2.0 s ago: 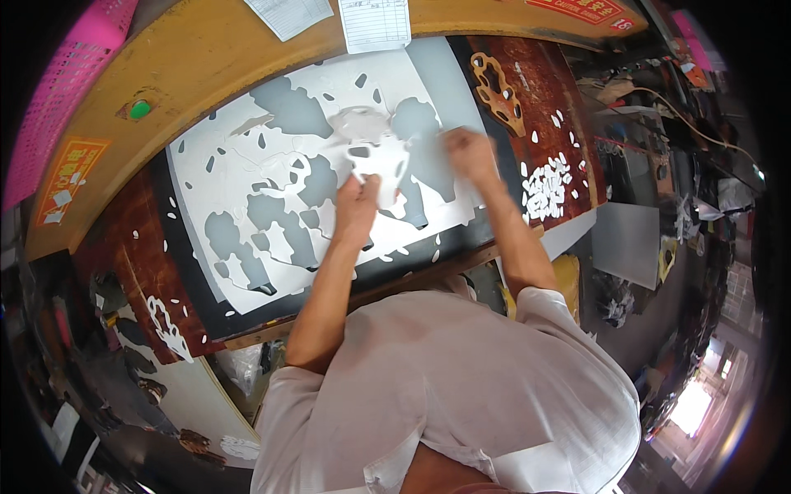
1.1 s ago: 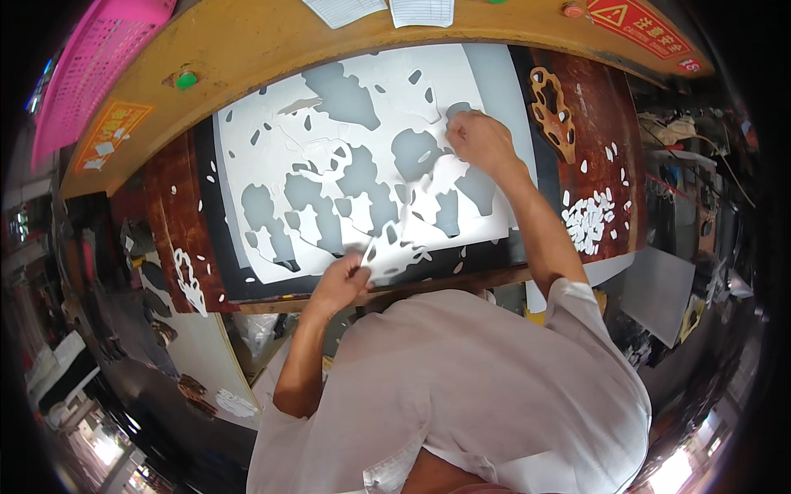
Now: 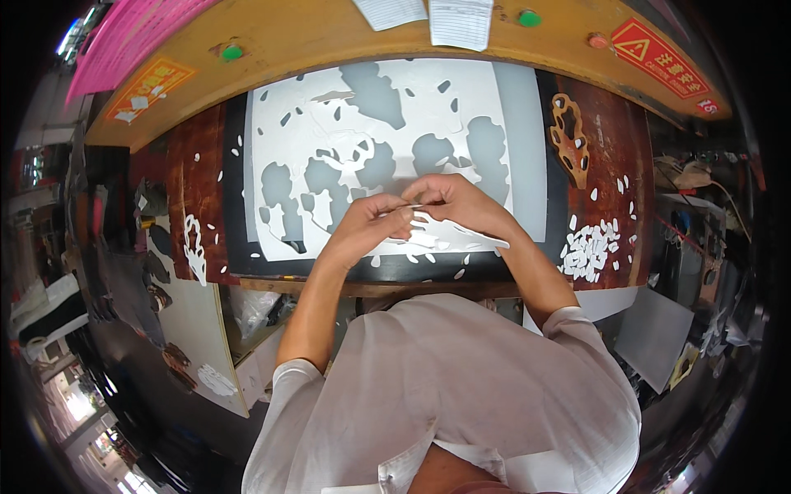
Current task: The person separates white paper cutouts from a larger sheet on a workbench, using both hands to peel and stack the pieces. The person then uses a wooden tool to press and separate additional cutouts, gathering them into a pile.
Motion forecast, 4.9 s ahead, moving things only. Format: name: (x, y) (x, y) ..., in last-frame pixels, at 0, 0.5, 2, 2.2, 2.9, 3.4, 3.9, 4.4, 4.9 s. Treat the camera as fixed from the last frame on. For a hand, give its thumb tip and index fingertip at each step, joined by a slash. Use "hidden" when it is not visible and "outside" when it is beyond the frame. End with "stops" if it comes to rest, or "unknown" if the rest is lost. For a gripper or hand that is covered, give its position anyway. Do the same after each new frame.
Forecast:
white perforated cutouts: (439, 235) (334, 241) (310, 248) (287, 239) (166, 256) (192, 250) stops
left hand: (403, 209)/(410, 209) (335, 210)/(350, 214) (292, 257)/(290, 241) (283, 260)/(286, 248) (220, 301)/(223, 294) (219, 277)/(210, 272) (247, 252)/(239, 244) (296, 179)/(295, 182) (307, 176)/(312, 181)
right hand: (423, 207)/(411, 203) (344, 228)/(342, 226) (341, 253)/(337, 245) (309, 247)/(306, 235) (175, 252)/(162, 250) (209, 256)/(203, 248) (314, 236)/(315, 228) (379, 177)/(376, 170) (411, 219)/(417, 210)

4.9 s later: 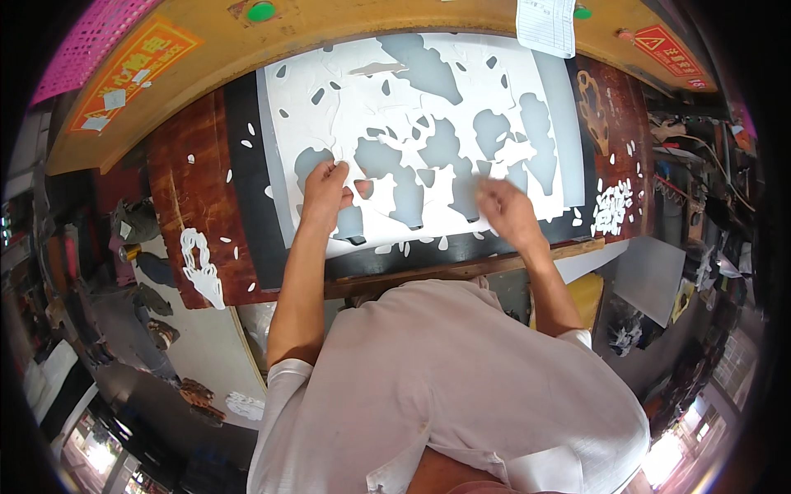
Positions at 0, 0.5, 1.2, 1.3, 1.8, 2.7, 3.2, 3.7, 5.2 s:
large white die-cut sheet: (414, 130) (404, 148) (411, 169) (409, 178) (397, 166) (397, 151) stops
white perforated cutouts: hidden hidden hidden hidden (375, 200) (393, 185) (384, 211) (394, 239) (374, 207)
left hand: (348, 161)/(349, 165) (348, 201)/(355, 205) (330, 240)/(336, 246) (340, 256)/(338, 257) (363, 237)/(345, 224) (381, 199)/(384, 194) (386, 218)/(388, 199) (371, 254)/(382, 227) (359, 216)/(345, 209)
right hand: (474, 197)/(475, 186) (480, 250)/(482, 239) (575, 233)/(574, 238) (565, 239)/(569, 238) (416, 189)/(404, 168) (453, 147)/(453, 130) (411, 216)/(404, 207) (419, 195)/(393, 182) (424, 171)/(424, 159)

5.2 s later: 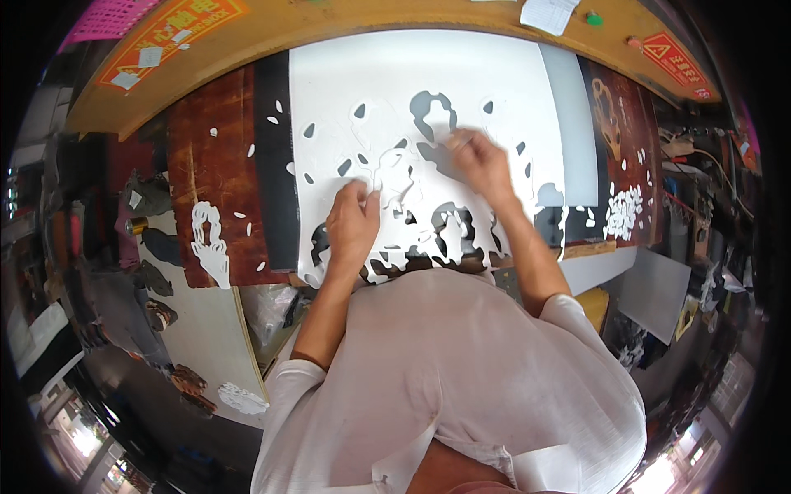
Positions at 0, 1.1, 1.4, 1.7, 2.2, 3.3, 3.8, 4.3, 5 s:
large white die-cut sheet: (423, 142) (423, 142) (423, 142) (423, 142) (423, 142) (423, 144) (414, 138) (401, 141) (406, 142)
white perforated cutouts: (395, 191) (387, 206) (317, 212) (209, 193) (318, 194) (315, 154) (321, 165) (316, 166) (315, 184)
left hand: (380, 198)/(366, 191) (369, 225)/(375, 208) (321, 209)/(320, 188) (218, 197)/(205, 164) (359, 230)/(351, 200) (298, 128)/(319, 135) (312, 144)/(331, 148) (312, 149)/(315, 158) (317, 168)/(322, 185)
right hand: (448, 157)/(448, 146) (412, 204)/(409, 192) (388, 224)/(382, 216) (390, 182)/(384, 180) (383, 225)/(382, 229) (379, 218)/(385, 233) (344, 159)/(346, 157) (326, 185)/(331, 184) (321, 188)/(333, 196)

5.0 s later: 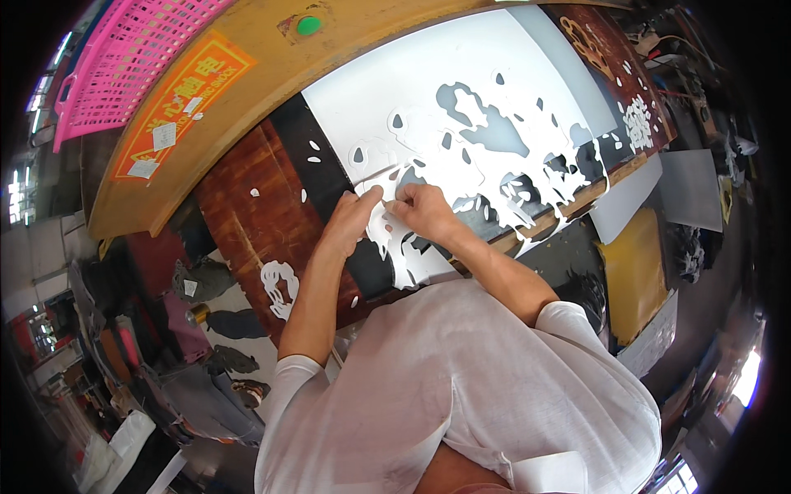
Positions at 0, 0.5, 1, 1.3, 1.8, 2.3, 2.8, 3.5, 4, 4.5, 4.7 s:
large white die-cut sheet: (451, 133) (448, 140) (446, 139) stops
white perforated cutouts: (381, 204) (378, 208) (378, 209) (382, 214) (382, 214) (395, 211) (400, 213) (406, 212) (404, 216) (397, 216) (338, 221)
left hand: (378, 187)/(387, 203) (374, 185)/(382, 191) (365, 181)/(373, 186) (372, 188)/(381, 192) (374, 188)/(381, 188) (401, 212)/(403, 192) (403, 216)/(403, 196) (402, 216)/(398, 200) (406, 214)/(406, 197) (394, 212)/(398, 203) (333, 209)/(340, 194)
right hand: (390, 204)/(402, 209) (395, 218)/(407, 216) (409, 232)/(417, 232) (408, 221)/(415, 220) (397, 218)/(407, 219) (414, 216)/(424, 215) (414, 217)/(423, 223) (413, 218)/(416, 228) (419, 216)/(427, 218) (452, 229)/(475, 236) (440, 202)/(457, 213)

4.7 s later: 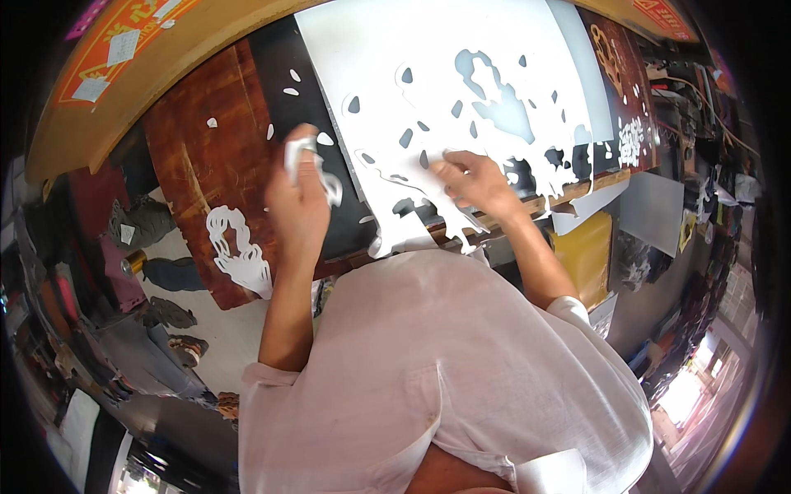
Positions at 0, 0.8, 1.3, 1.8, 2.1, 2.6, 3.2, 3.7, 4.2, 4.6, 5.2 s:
white perforated cutouts: (311, 167) (345, 162) (351, 156) (324, 128) (301, 130) (364, 155) (362, 167) (353, 181) (340, 186) (338, 189) (354, 168)
left hand: (315, 153)/(324, 136) (381, 200)/(387, 179) (424, 189)/(406, 136) (321, 134)/(320, 121) (278, 142)/(279, 139) (346, 178)/(359, 157) (345, 107)/(359, 79) (371, 139)/(360, 138) (363, 148)/(361, 149) (367, 149)/(368, 149) (368, 149)/(367, 137)
right hand: (433, 167)/(445, 181) (411, 118)/(408, 120) (416, 146)/(417, 157) (420, 127)/(406, 114) (416, 122)/(407, 109) (371, 98)/(376, 96) (460, 158)/(452, 157) (437, 101)/(436, 84) (374, 170)/(376, 150) (376, 170)/(387, 144) (420, 134)/(422, 138)

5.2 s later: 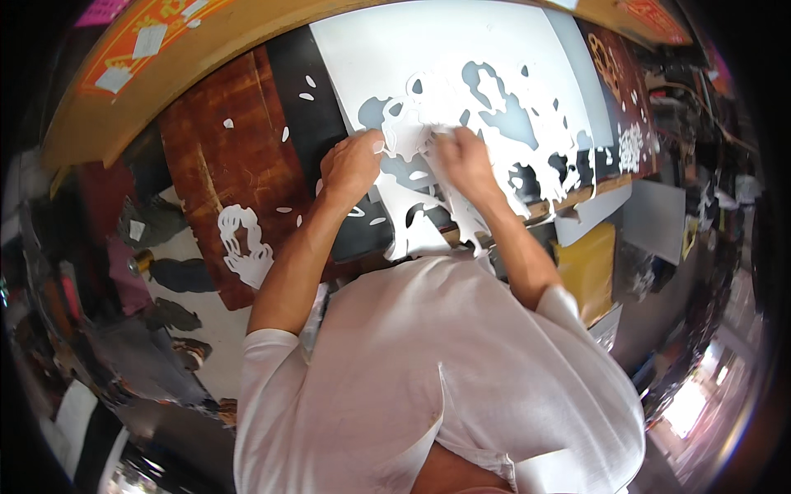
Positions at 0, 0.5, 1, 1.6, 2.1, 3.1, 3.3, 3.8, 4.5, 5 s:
white perforated cutouts: (365, 173) (381, 151) (343, 152) (365, 171) (356, 177) (413, 126) (425, 133) (429, 147) (418, 150) (397, 172)
left hand: (379, 154)/(378, 143) (406, 163)/(398, 147) (358, 153)/(366, 147) (400, 174)/(385, 154) (383, 172)/(361, 152) (434, 125)/(438, 135) (418, 129)/(429, 146) (427, 136)/(432, 154) (428, 140)/(438, 165) (436, 147)/(447, 184)
right hand: (429, 139)/(431, 144) (456, 155)/(443, 165) (430, 162)/(436, 166) (401, 139)/(405, 158) (458, 63)/(450, 84) (469, 86)/(464, 80) (454, 148)/(436, 129) (445, 190)/(443, 187) (443, 154)/(434, 136) (435, 149)/(400, 161)

